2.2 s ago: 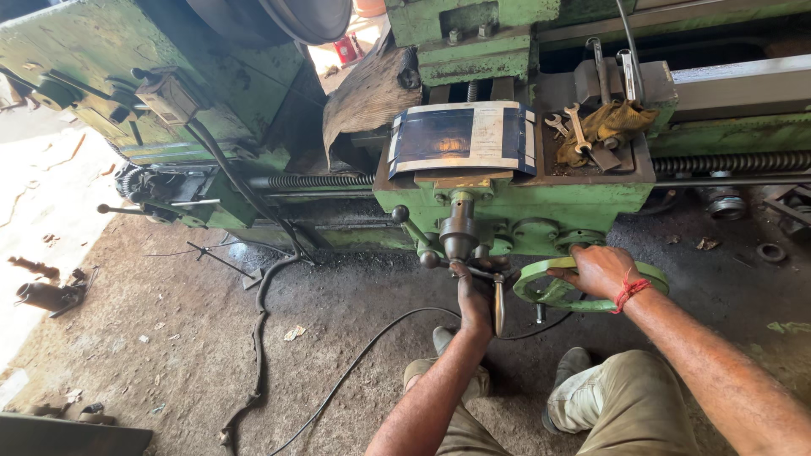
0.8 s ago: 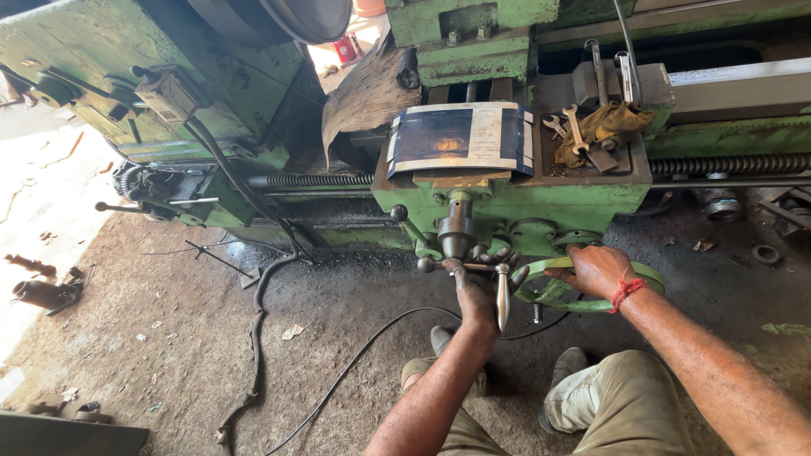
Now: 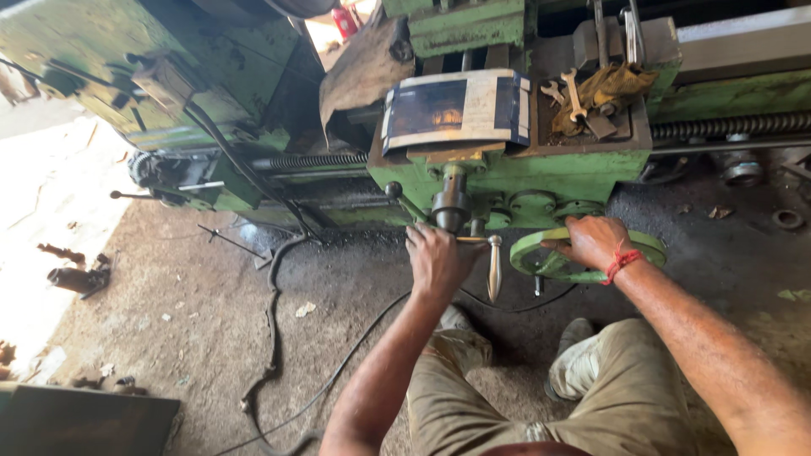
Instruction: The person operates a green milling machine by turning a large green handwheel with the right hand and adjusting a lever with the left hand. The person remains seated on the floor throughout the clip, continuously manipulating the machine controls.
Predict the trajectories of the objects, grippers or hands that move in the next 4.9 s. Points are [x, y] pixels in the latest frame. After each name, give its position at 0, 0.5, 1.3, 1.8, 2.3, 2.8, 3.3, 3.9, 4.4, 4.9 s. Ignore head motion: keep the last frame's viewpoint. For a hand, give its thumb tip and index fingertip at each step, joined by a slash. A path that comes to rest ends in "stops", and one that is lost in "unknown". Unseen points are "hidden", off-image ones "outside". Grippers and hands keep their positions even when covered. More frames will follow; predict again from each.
silver ball crank handle: [471, 241] [468, 234] [463, 233] [459, 232] [455, 233] [448, 232] [441, 235] [430, 231] [438, 240] [443, 240]
left hand: [485, 254]/[425, 225] [480, 241]/[436, 238] [471, 236]/[442, 245] [459, 236]/[443, 244] [452, 247]/[446, 244] [454, 240]/[450, 243] [459, 242]/[458, 255] [435, 259]/[437, 236] [428, 250]/[427, 231] [444, 259]/[432, 237]

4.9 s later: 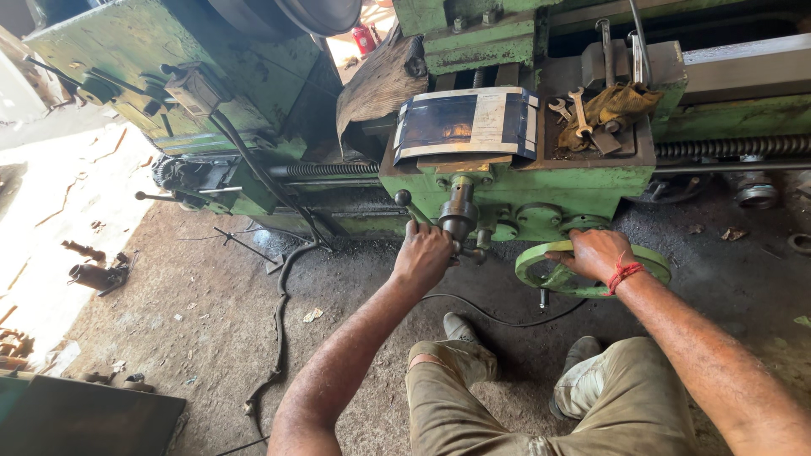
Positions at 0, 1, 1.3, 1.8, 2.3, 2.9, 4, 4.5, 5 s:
left hand: [450, 265]/[439, 244] [463, 263]/[439, 241] [467, 263]/[442, 250] [470, 259]/[445, 252] [471, 256]/[447, 257] [469, 252]/[454, 252] [461, 246]/[462, 254] [457, 245]/[465, 256] [455, 246]/[468, 251]

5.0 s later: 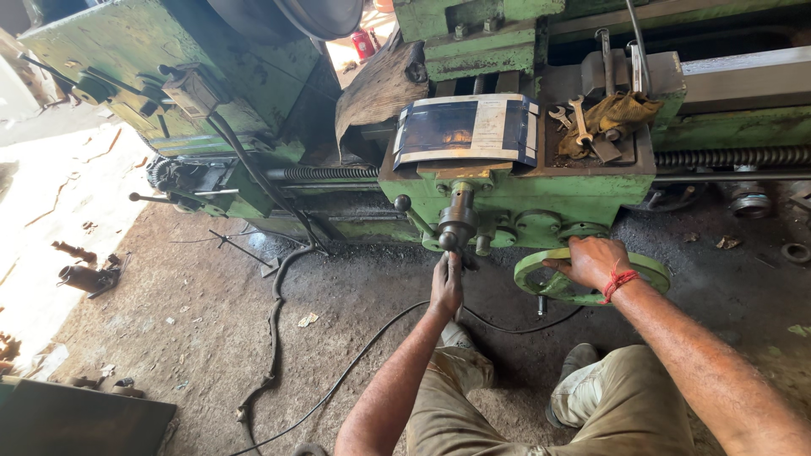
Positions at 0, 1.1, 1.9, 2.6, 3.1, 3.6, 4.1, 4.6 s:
left hand: [453, 253]/[466, 257] [440, 254]/[475, 255] [440, 255]/[489, 249] [437, 254]/[492, 243] [483, 248]/[506, 257] [505, 261]/[504, 265] [492, 255]/[466, 259] [509, 267]/[469, 262]
right hand: [543, 265]/[578, 255] [570, 267]/[587, 232] [553, 260]/[571, 247] stops

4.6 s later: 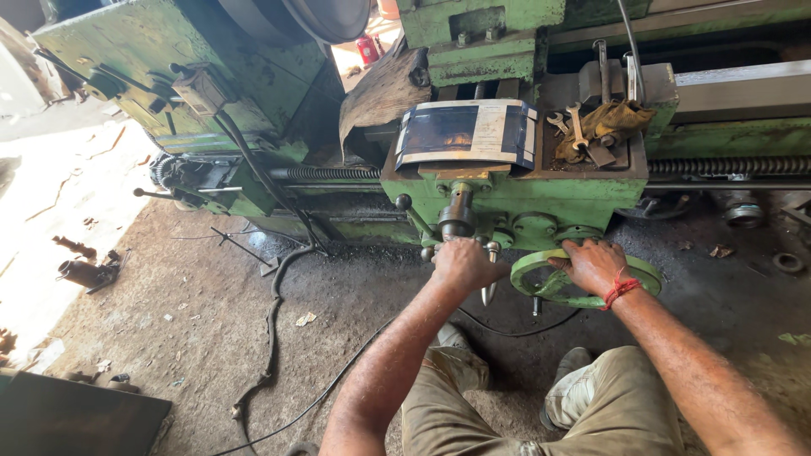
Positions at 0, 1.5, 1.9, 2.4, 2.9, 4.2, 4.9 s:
silver ball crank handle: [466, 251] [442, 246] [445, 246] [450, 247] [450, 247] [453, 254] [460, 253]
left hand: [509, 268]/[470, 262] [419, 251]/[445, 247] [423, 247]/[438, 244] [463, 262]/[439, 250] [459, 252]/[449, 253] [451, 245]/[462, 273] [444, 247]/[469, 262]

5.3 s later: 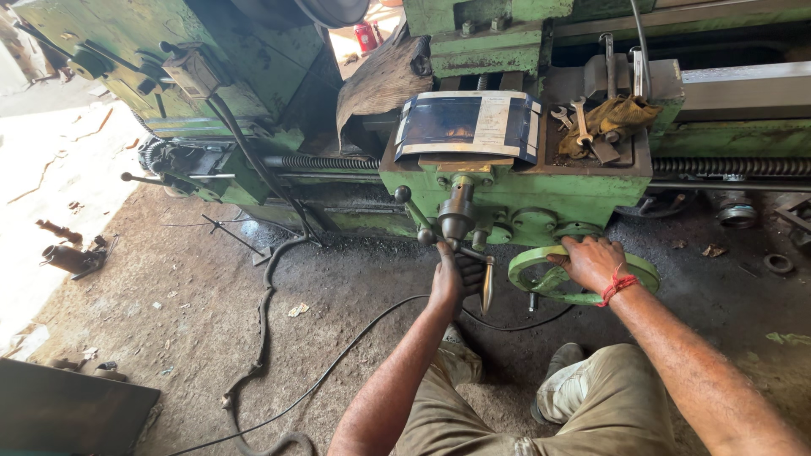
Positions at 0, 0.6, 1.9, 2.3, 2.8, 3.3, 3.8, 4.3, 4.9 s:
silver ball crank handle: [461, 251] [465, 246] [463, 241] [452, 238] [443, 242] [442, 241] [441, 242] [441, 242] [450, 242]
left hand: [439, 243]/[474, 260] [439, 242]/[487, 254] [481, 238]/[477, 252] [462, 244]/[457, 248] [448, 242]/[443, 243] [424, 244]/[438, 238] [416, 246]/[438, 242] [412, 250]/[438, 242] [421, 241]/[427, 243]

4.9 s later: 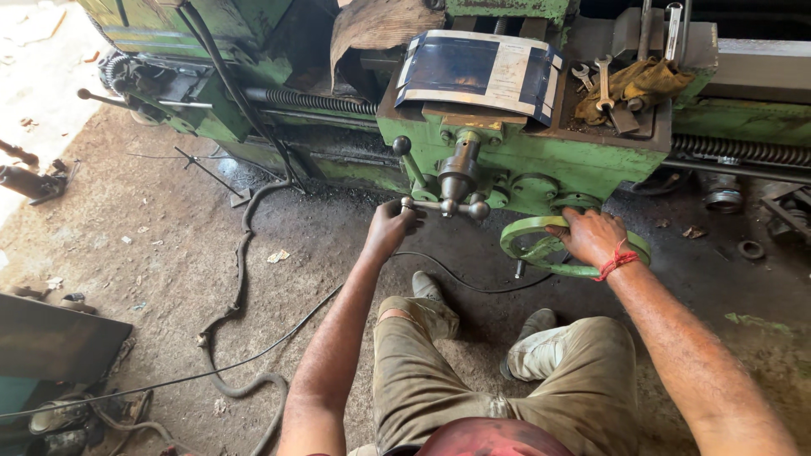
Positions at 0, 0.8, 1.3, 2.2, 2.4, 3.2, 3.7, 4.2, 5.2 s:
left hand: [412, 204]/[417, 206] [435, 216]/[416, 225] [442, 219]/[431, 235] [459, 218]/[466, 241] [461, 218]/[474, 242] [463, 215]/[489, 233] [455, 213]/[499, 237] [447, 210]/[496, 229] [458, 226]/[443, 228]
right hand: [545, 230]/[567, 223] [545, 229]/[566, 222] [546, 229]/[566, 222] [546, 231]/[567, 222] [546, 232]/[567, 223] [544, 232]/[565, 223] [534, 236]/[554, 226] stops

